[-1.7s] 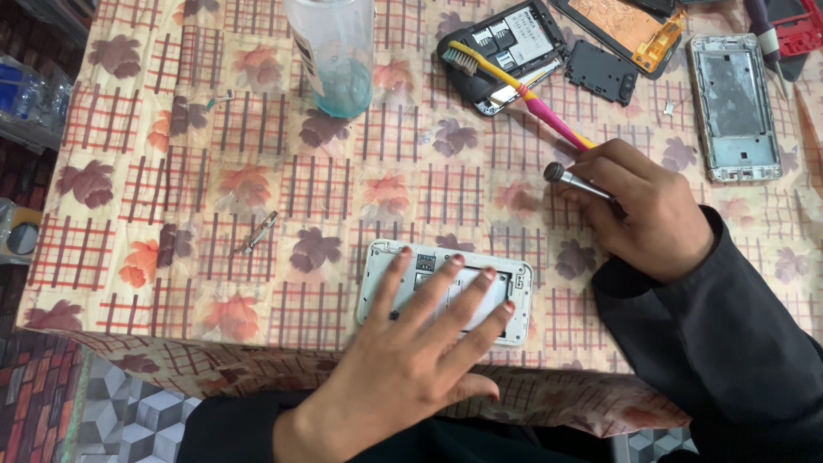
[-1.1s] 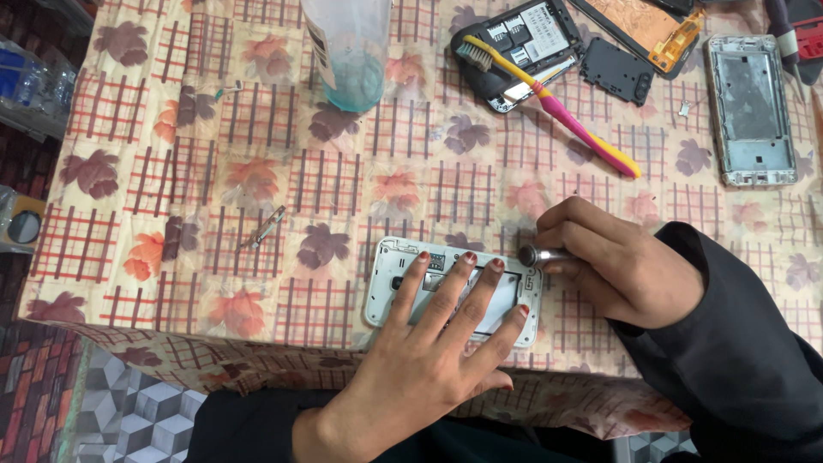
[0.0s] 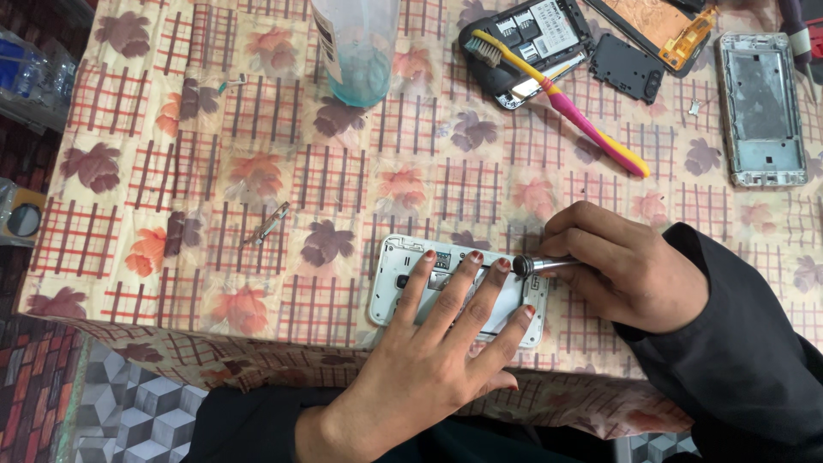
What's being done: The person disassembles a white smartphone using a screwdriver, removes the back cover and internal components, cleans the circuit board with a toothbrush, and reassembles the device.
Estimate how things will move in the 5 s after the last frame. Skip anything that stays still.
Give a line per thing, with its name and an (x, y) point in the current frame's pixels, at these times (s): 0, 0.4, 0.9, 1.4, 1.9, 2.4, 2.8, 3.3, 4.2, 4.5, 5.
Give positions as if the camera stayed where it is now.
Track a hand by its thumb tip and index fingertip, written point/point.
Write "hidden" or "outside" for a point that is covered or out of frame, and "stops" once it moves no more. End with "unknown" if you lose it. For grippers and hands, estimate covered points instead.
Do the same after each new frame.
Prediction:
metal precision screwdriver: (553, 264) (622, 269) (647, 258) (640, 259) (633, 249) (596, 236) (604, 245) (597, 244) (587, 255) (607, 259) (653, 191)
left hand: (516, 396)/(525, 318) (519, 396)/(523, 319) (517, 395)/(522, 319) (516, 396)/(521, 319) (516, 395)/(522, 318) (516, 386)/(525, 309) (519, 384)/(521, 307) (521, 383)/(524, 307) (520, 384)/(525, 308) (519, 380)/(522, 310) (497, 344)/(525, 311)
right hand: (563, 270)/(547, 251) (621, 255)/(579, 248) (642, 262)/(635, 248) (634, 265)/(624, 250) (620, 256)/(651, 209) (583, 255)/(630, 195) (575, 260)/(678, 194) (580, 263)/(695, 198) (569, 289)/(593, 257) (552, 291)/(637, 227) (615, 198)/(623, 185)

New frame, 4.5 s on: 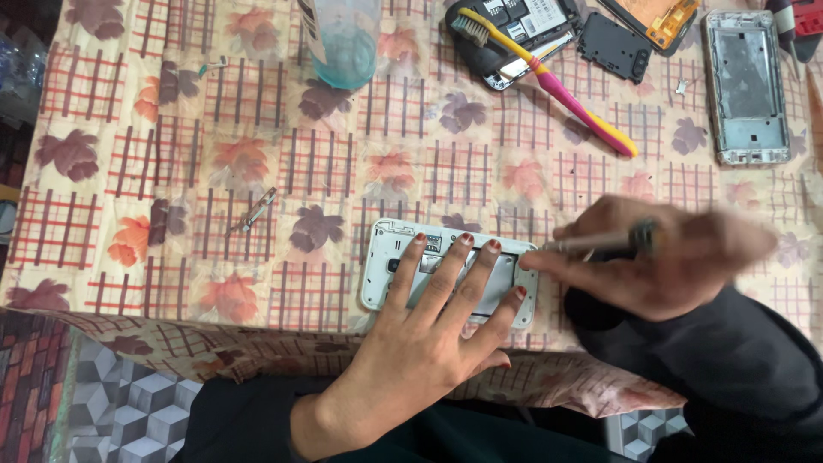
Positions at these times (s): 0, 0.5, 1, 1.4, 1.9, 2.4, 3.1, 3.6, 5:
white smartphone: (449, 274) (452, 275) (438, 266) stops
metal precision screwdriver: (595, 240) (641, 172) (611, 169) (613, 165) (599, 167) (584, 183) (523, 310) (539, 295) (609, 300)
left hand: (510, 365)/(512, 295) (488, 329)/(515, 296) (477, 309)/(506, 279) (473, 312)/(505, 279) (473, 313)/(504, 280) (486, 329)/(498, 277) (480, 310)/(486, 263) (479, 312)/(486, 263) (478, 313)/(484, 270)
right hand: (542, 275)/(625, 206) (604, 181)/(611, 167) (586, 174)/(602, 153) (602, 170)/(606, 149) (588, 175)/(596, 151) (580, 191)/(583, 174) (539, 316)/(518, 284) (553, 292)/(518, 271) (596, 325)/(601, 286)

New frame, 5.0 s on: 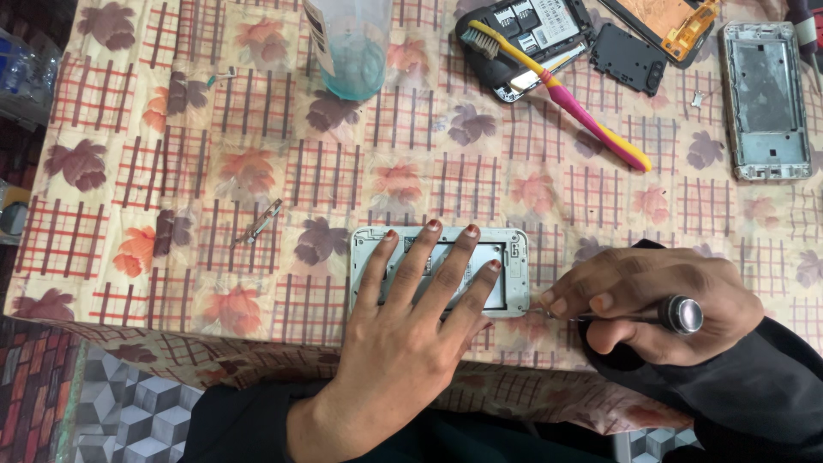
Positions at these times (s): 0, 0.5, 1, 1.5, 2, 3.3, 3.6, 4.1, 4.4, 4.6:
metal precision screwdriver: (617, 314) (598, 296) (588, 322) (575, 307) (577, 309) (613, 226) (612, 228) (603, 248) (624, 252) (618, 248)
left hand: (482, 322)/(489, 279) (480, 319)/(489, 275) (473, 315)/(488, 272) (480, 320)/(490, 274) (478, 321)/(489, 275) (495, 346)/(501, 303) (498, 351)/(501, 303) stops
right hand: (604, 339)/(609, 299) (606, 340)/(576, 319) (547, 355)/(602, 343) (584, 332)/(629, 325) (586, 318)/(637, 300) (595, 244)/(674, 202) (591, 243)/(682, 196) (561, 262)/(612, 213) (592, 251)/(687, 235) (592, 251)/(687, 221)

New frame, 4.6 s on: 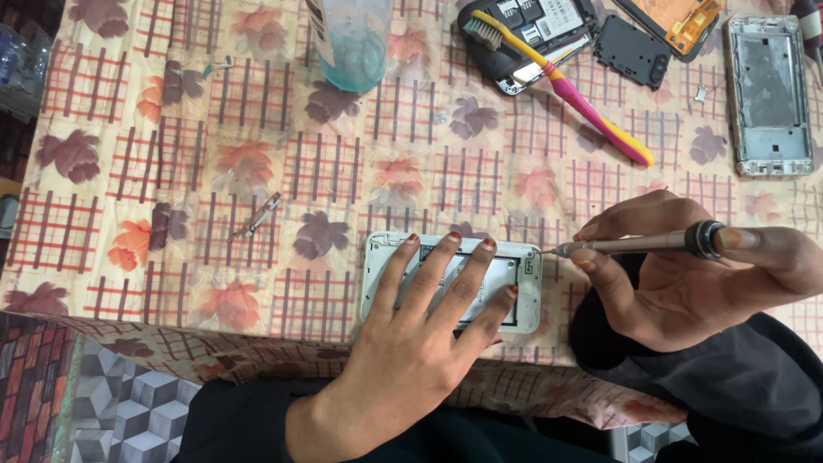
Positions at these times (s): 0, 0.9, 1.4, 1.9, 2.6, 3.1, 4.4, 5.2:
white smartphone: (450, 283) (450, 280) (453, 280) (453, 280) (451, 281) (451, 282) (435, 268) (436, 268)
metal precision screwdriver: (628, 244) (614, 231) (620, 237) (616, 240) (633, 208) (541, 231) (591, 298) (607, 295)
left hand: (498, 349)/(503, 298) (499, 348)/(504, 301) (497, 343)/(505, 297) (498, 342)/(506, 294) (496, 338)/(504, 295) (494, 334)/(505, 294) (478, 321)/(491, 283) (474, 316)/(488, 283)
right hand: (600, 247)/(700, 218) (608, 236)/(695, 198) (604, 257)/(702, 217) (629, 247)/(691, 212) (588, 252)/(619, 203) (547, 247)/(540, 224) (593, 314)/(640, 276) (622, 307)/(689, 281)

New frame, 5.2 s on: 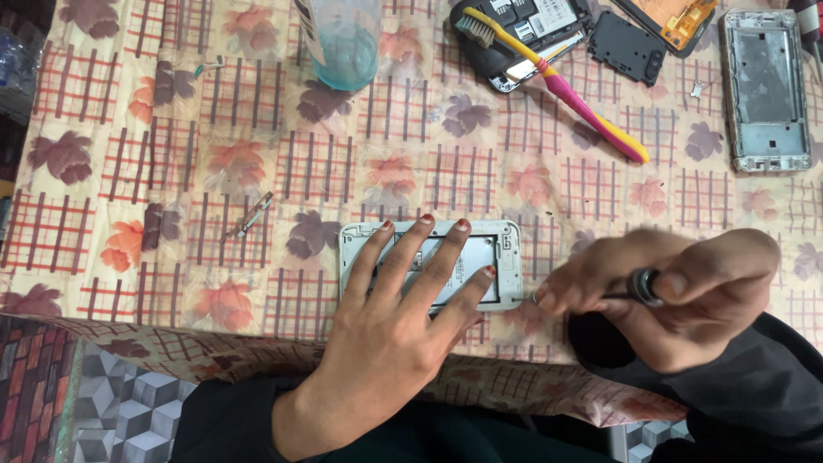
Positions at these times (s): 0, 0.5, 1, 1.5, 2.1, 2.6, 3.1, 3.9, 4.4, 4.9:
metal precision screwdriver: (599, 292) (598, 309) (594, 297) (605, 293) (538, 315) (522, 318) (523, 320) (542, 306) (542, 302) (524, 308)
left hand: (468, 314)/(481, 281) (488, 332)/(487, 307) (495, 339)/(489, 309) (497, 337)/(487, 309) (487, 331)/(485, 310) (485, 326)/(480, 314) (484, 325)/(482, 312) (483, 323)/(486, 300) (481, 316)/(480, 298) (475, 319)/(473, 306)
right hand: (614, 304)/(680, 277) (610, 343)/(639, 316) (610, 321)/(676, 291) (631, 312)/(679, 273) (541, 328)/(520, 292) (541, 317)/(520, 278) (551, 320)/(527, 282) (534, 301)/(528, 268) (540, 315)/(526, 284) (526, 324)/(522, 286)

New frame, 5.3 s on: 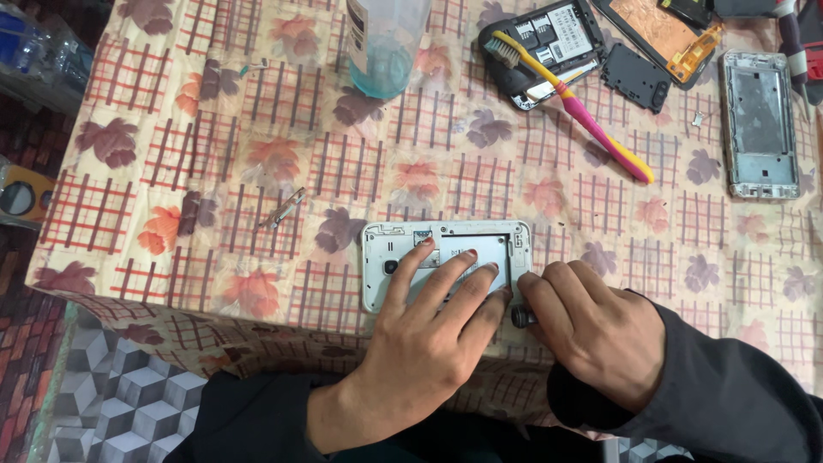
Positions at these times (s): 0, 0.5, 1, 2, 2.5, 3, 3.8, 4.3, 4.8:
white smartphone: (446, 266) (444, 268) (463, 254) (477, 258) (463, 208) (471, 253) (501, 270) stops
metal precision screwdriver: (527, 316) (560, 275) (593, 254) (601, 269) (573, 252) (632, 216) (672, 255) (605, 277) (604, 265)
left hand: (493, 319)/(489, 304) (498, 310)/(495, 290) (465, 294)/(455, 264) (460, 272)/(457, 259) (416, 260)/(419, 220) (465, 361)/(448, 238) (511, 387)/(492, 286) (511, 378)/(490, 280) (510, 376)/(490, 282)
right hand: (546, 314)/(533, 273) (552, 287)/(549, 258) (570, 253)/(564, 230) (568, 268)/(564, 249) (563, 252)/(553, 235) (610, 216)/(609, 181) (646, 265)/(755, 206) (596, 292)/(663, 256) (599, 288)/(688, 246)

